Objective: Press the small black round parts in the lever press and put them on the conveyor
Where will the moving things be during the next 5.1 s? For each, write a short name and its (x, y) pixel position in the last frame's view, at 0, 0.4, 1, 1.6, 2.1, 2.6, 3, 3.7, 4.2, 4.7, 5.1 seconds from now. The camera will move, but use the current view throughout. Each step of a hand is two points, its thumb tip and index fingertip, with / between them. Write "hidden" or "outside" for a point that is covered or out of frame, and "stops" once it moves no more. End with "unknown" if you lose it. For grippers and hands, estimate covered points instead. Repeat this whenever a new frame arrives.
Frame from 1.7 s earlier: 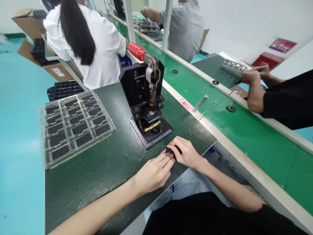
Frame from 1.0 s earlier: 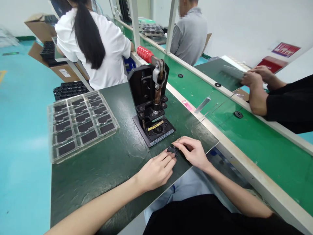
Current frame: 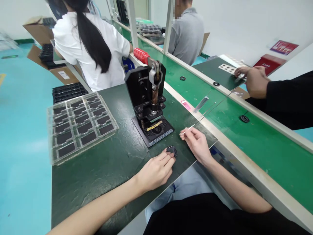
small black round part: (171, 151) (171, 149) (170, 135) (158, 129) stops
press lever with red grip: (141, 55) (141, 55) (141, 55) (141, 55) (141, 55) (141, 55) (141, 29) (174, 104) (144, 59) (141, 55) (141, 55)
thin metal pick tool: (188, 129) hidden hidden hidden hidden (158, 35) (153, 17) (178, 120) (155, 38) hidden hidden
left hand: (171, 167)/(176, 161) (172, 167)/(176, 160) (177, 183)/(175, 180) (177, 179)/(175, 177) (178, 177)/(176, 171) (169, 165)/(172, 156) (168, 163)/(170, 153) (168, 163)/(171, 153) (168, 164)/(171, 153) (167, 164)/(170, 153) (165, 163)/(169, 153)
right hand: (183, 131)/(181, 137) (181, 150)/(178, 148) (170, 142)/(168, 132) (160, 135)/(156, 126) (186, 91)/(180, 99) (158, 48)/(161, 67) (138, 60)/(146, 56) (162, 106)/(164, 101) (141, 27)/(161, 49) (154, 132)/(163, 129) (151, 131)/(162, 127)

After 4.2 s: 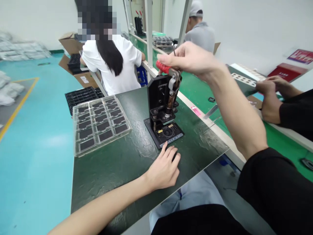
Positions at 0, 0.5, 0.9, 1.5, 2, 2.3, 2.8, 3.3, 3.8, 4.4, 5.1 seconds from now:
small black round part: (168, 132) (169, 130) (170, 129) (192, 140) (227, 121) (251, 109) stops
small black round part: (211, 99) (211, 99) (211, 99) (211, 99) (211, 99) (234, 105) (255, 106) (187, 148) (181, 152) (180, 152) (181, 149)
thin metal pick tool: (174, 50) hidden hidden hidden hidden hidden hidden hidden (180, 126) (173, 125) (191, 145)
right hand: (164, 41)/(178, 59) (164, 133)/(173, 131) (161, 133)/(171, 130) (177, 141)/(184, 137) unknown

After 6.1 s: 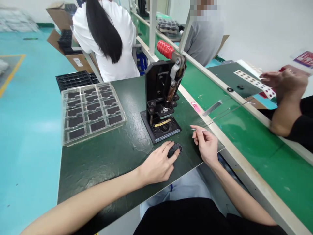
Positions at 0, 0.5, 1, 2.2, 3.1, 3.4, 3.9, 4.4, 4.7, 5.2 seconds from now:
small black round part: (176, 150) (176, 151) (175, 149) (173, 151) (175, 149) (177, 150) (182, 147) (166, 124) (166, 127) (165, 127)
thin metal pick tool: (197, 130) (184, 138) (185, 143) hidden (196, 130) hidden hidden hidden hidden (215, 101)
right hand: (195, 130)/(189, 131) (186, 140)/(179, 134) (181, 142)/(182, 132) (177, 144)/(178, 148) (191, 131)/(189, 136) (188, 146)/(181, 139) (179, 149)/(177, 139) (164, 130)/(165, 123) (167, 132)/(164, 123) (200, 98)/(192, 100)

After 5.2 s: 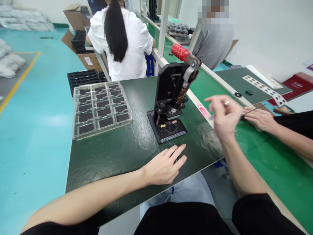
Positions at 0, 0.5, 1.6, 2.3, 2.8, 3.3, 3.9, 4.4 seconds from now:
small black round part: (171, 128) (171, 128) (171, 128) (171, 127) (242, 134) (244, 126) (250, 111) (250, 111)
press lever with red grip: (180, 52) (202, 16) (180, 51) stops
thin metal pick tool: (225, 103) (221, 21) (214, 44) hidden hidden hidden hidden (187, 153)
left hand: (177, 168)/(183, 156) (177, 166)/(181, 156) (177, 167)/(182, 154) (176, 167)/(185, 157) (173, 163)/(180, 155) (172, 162)/(179, 154) (175, 164)/(182, 154) (179, 166)/(184, 151)
right hand: (209, 100)/(200, 102) (186, 42)/(192, 40) (202, 36)/(200, 68) (165, 129)/(174, 126) (230, 133)/(237, 135) unknown

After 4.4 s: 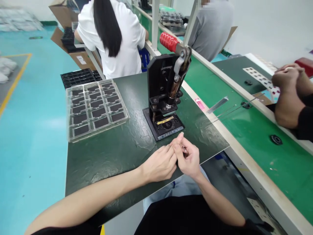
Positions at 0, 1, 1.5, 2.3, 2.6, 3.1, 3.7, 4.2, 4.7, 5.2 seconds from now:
left hand: (178, 162)/(182, 147) (176, 160)/(177, 151) stops
right hand: (174, 143)/(171, 149) (176, 141)/(168, 145) (172, 146)/(165, 141) (175, 147)/(167, 143) stops

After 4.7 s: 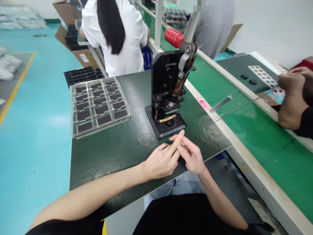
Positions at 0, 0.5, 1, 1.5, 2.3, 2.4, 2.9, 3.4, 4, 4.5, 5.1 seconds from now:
small black round part: hidden (203, 78) (203, 78) (203, 78) (203, 78) (203, 78) (203, 78) (203, 78) (203, 78) (210, 84) (269, 116)
thin metal pick tool: (185, 148) (186, 147) hidden hidden (186, 147) hidden hidden hidden (259, 147) (266, 140) (273, 133)
left hand: (177, 158)/(180, 148) (177, 158)/(179, 149) (177, 157)/(179, 149) (179, 159)/(179, 151) (177, 157)/(179, 147) (178, 158)/(179, 149) (178, 157)/(180, 146) (176, 159)/(179, 147) (177, 157)/(179, 158) (177, 165)/(172, 170) (175, 162)/(176, 164)
right hand: (178, 146)/(169, 140) (178, 145)/(170, 141) (181, 142)/(171, 144) (177, 139)/(171, 146) (174, 142)/(169, 142) (174, 141)/(170, 145) (174, 141)/(170, 143) (171, 140)/(171, 146) (242, 131)/(234, 140) (210, 89)/(211, 85) (259, 119)/(248, 126)

